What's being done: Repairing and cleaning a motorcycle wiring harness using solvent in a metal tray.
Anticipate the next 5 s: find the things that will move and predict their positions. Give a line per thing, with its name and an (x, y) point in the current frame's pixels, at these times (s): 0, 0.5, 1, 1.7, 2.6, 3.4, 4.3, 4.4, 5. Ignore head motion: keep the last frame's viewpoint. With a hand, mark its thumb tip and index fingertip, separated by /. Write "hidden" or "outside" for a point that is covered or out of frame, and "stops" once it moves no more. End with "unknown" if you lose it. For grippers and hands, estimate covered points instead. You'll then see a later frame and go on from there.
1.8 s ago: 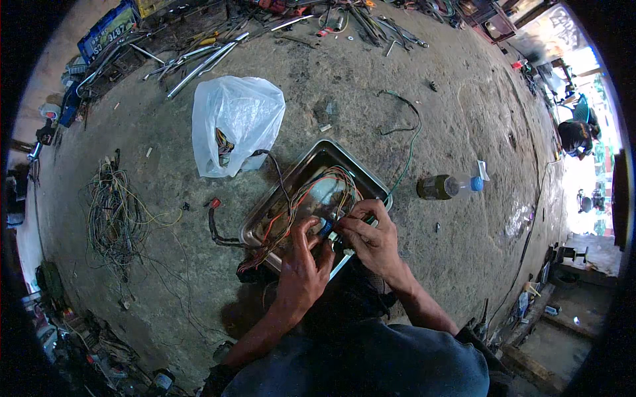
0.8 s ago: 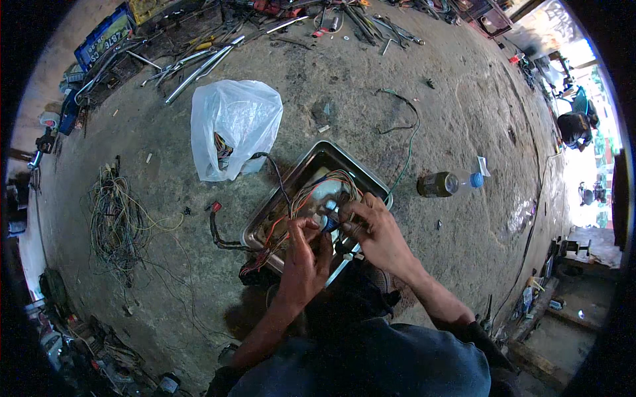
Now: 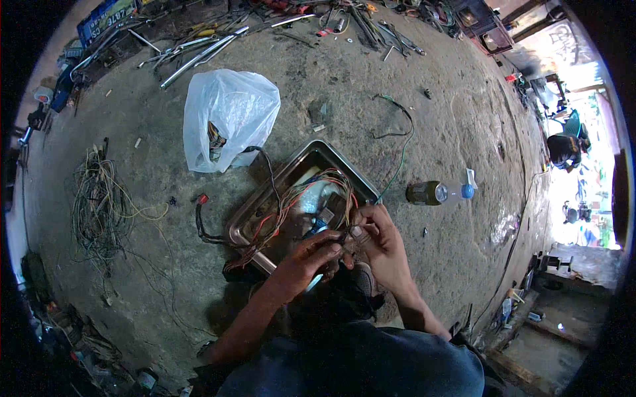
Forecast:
left hand: (336, 245)/(342, 244) (341, 246)/(343, 252) (340, 251)/(336, 242) (337, 252)/(328, 236) (335, 247)/(333, 237) (312, 242)/(318, 234) (334, 244)/(332, 228) (330, 241)/(329, 232) (319, 234)/(322, 239)
right hand: (353, 231)/(355, 222) (361, 229)/(367, 220) (367, 232)/(383, 222) (364, 235)/(370, 227) (349, 236)/(347, 239) (334, 235)/(330, 236) (338, 246)/(338, 239) (337, 247)/(335, 245) (347, 241)/(351, 228)

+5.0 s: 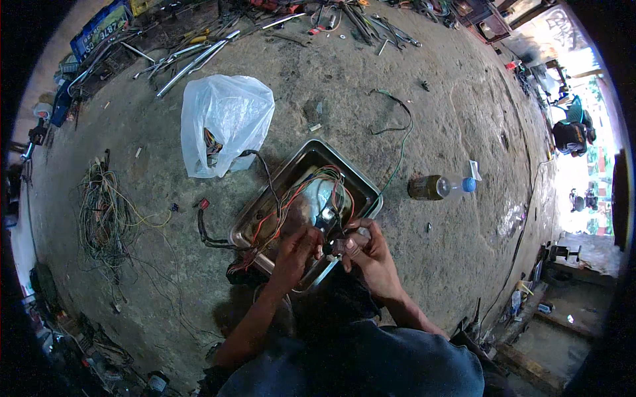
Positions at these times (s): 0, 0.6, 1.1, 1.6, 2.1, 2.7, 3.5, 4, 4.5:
left hand: (319, 234)/(323, 239) (331, 239)/(331, 236) (276, 225)/(279, 222) (340, 235)/(344, 235) (339, 238)/(341, 244) (316, 238)/(324, 242) (333, 246)/(329, 256) (324, 243)/(321, 256) (338, 246)/(335, 254)
right hand: (346, 241)/(350, 228) (351, 243)/(358, 231) (360, 240)/(373, 226) (362, 239)/(366, 229) (345, 250)/(353, 228) (343, 256)/(353, 238) (349, 248)/(339, 261) (339, 260)/(345, 250) (340, 266)/(349, 243)

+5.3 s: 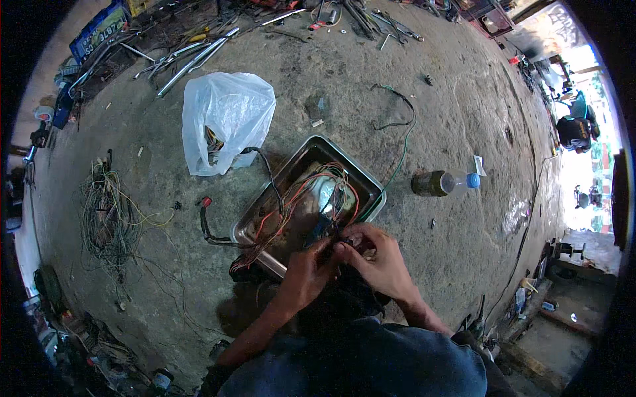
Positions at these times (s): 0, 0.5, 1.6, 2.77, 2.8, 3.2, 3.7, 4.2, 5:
left hand: (340, 254)/(335, 241) (328, 246)/(336, 239) (342, 256)/(325, 225) (335, 256)/(322, 244) (335, 257)/(322, 245) (326, 255)/(311, 242) (323, 246)/(327, 243) (316, 245)/(323, 243) (327, 252)/(324, 242)
right hand: (343, 248)/(349, 236) (348, 240)/(349, 235) (341, 242)/(341, 245) (329, 231)/(329, 218) (325, 232)/(327, 219) (318, 239)/(323, 231) (334, 234)/(331, 223) (343, 236)/(341, 232) (344, 230)/(339, 205)

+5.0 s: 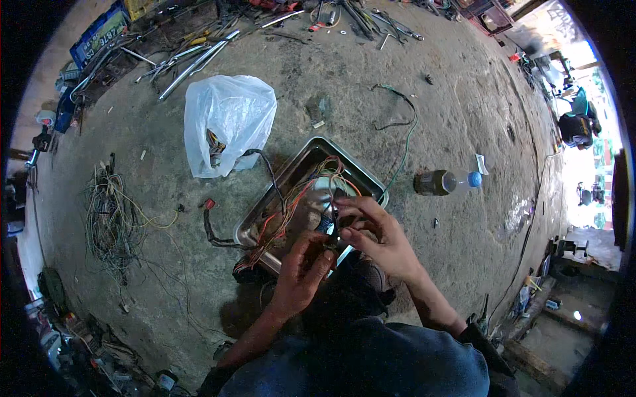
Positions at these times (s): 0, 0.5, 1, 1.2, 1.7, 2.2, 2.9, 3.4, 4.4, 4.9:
multicolored motorcycle wiring harness: (293, 200) (295, 200) (295, 199) (294, 198) (294, 199) (291, 194) (281, 195) (296, 200) (296, 203) (297, 198)
left hand: (329, 252)/(327, 243) (327, 236)/(325, 232) (336, 233)/(330, 227) (337, 237)/(336, 228) (320, 219)/(333, 218) (248, 182)/(248, 174) (268, 182)/(293, 187) (337, 233)/(335, 233) (332, 235)/(332, 238) (287, 252)/(288, 250)
right hand: (346, 231)/(341, 206) (341, 243)/(336, 226) (343, 241)/(346, 235) (339, 238)/(341, 232) (367, 219)/(355, 215) (307, 152)/(302, 128) (294, 184)/(271, 158) (344, 235)/(343, 222) (336, 251)/(338, 238) (359, 243)/(357, 242)

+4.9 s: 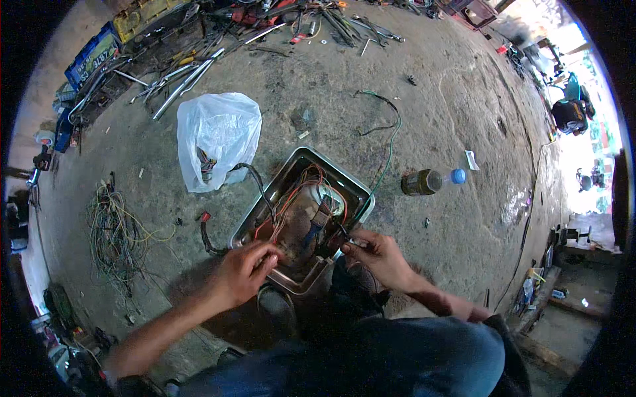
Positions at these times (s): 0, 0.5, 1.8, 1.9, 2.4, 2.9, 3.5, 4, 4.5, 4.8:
left hand: (275, 258)/(277, 256) (353, 213)/(360, 189) (347, 211)/(346, 214) (347, 212)/(348, 215) (335, 220)/(339, 219) (345, 223)/(349, 221) (325, 212)/(328, 208) (341, 214)/(348, 214) (341, 219)/(341, 219) (335, 213)/(336, 215)
right hand: (346, 247)/(345, 245) (361, 228)/(359, 232) (364, 219)/(358, 233) (367, 216)/(361, 229) (363, 216)/(358, 227) (361, 220)/(363, 222) (368, 214)/(366, 232) (351, 213)/(350, 203) (352, 219)/(354, 212) (350, 213)/(351, 207)

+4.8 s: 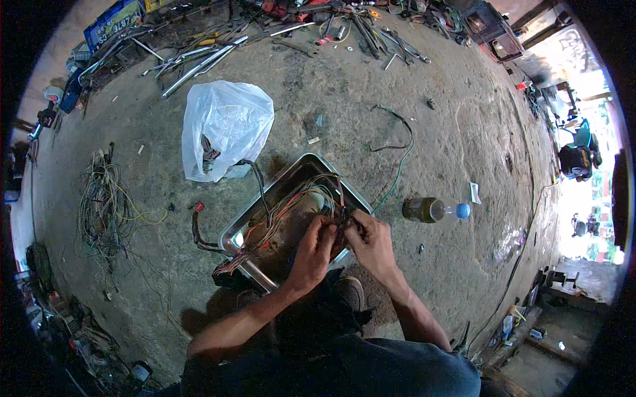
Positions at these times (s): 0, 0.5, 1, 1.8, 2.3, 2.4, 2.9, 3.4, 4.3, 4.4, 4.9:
left hand: (334, 227)/(334, 230) (330, 232)/(331, 238) (321, 229)/(331, 234) (335, 238)/(316, 207) (327, 231)/(328, 224) (327, 231)/(330, 228) (327, 229)/(336, 225) (325, 229)/(335, 223) (330, 235)/(335, 217) (336, 239)/(338, 220) (332, 237)/(331, 226)
right hand: (348, 229)/(351, 223) (348, 224)/(352, 223) (339, 212)/(344, 211) (327, 227)/(326, 208) (337, 210)/(329, 210) (340, 211)/(334, 216) (357, 218)/(356, 229) (373, 213)/(368, 222) (363, 202)/(367, 186) (339, 219)/(336, 200) (327, 227)/(324, 215)

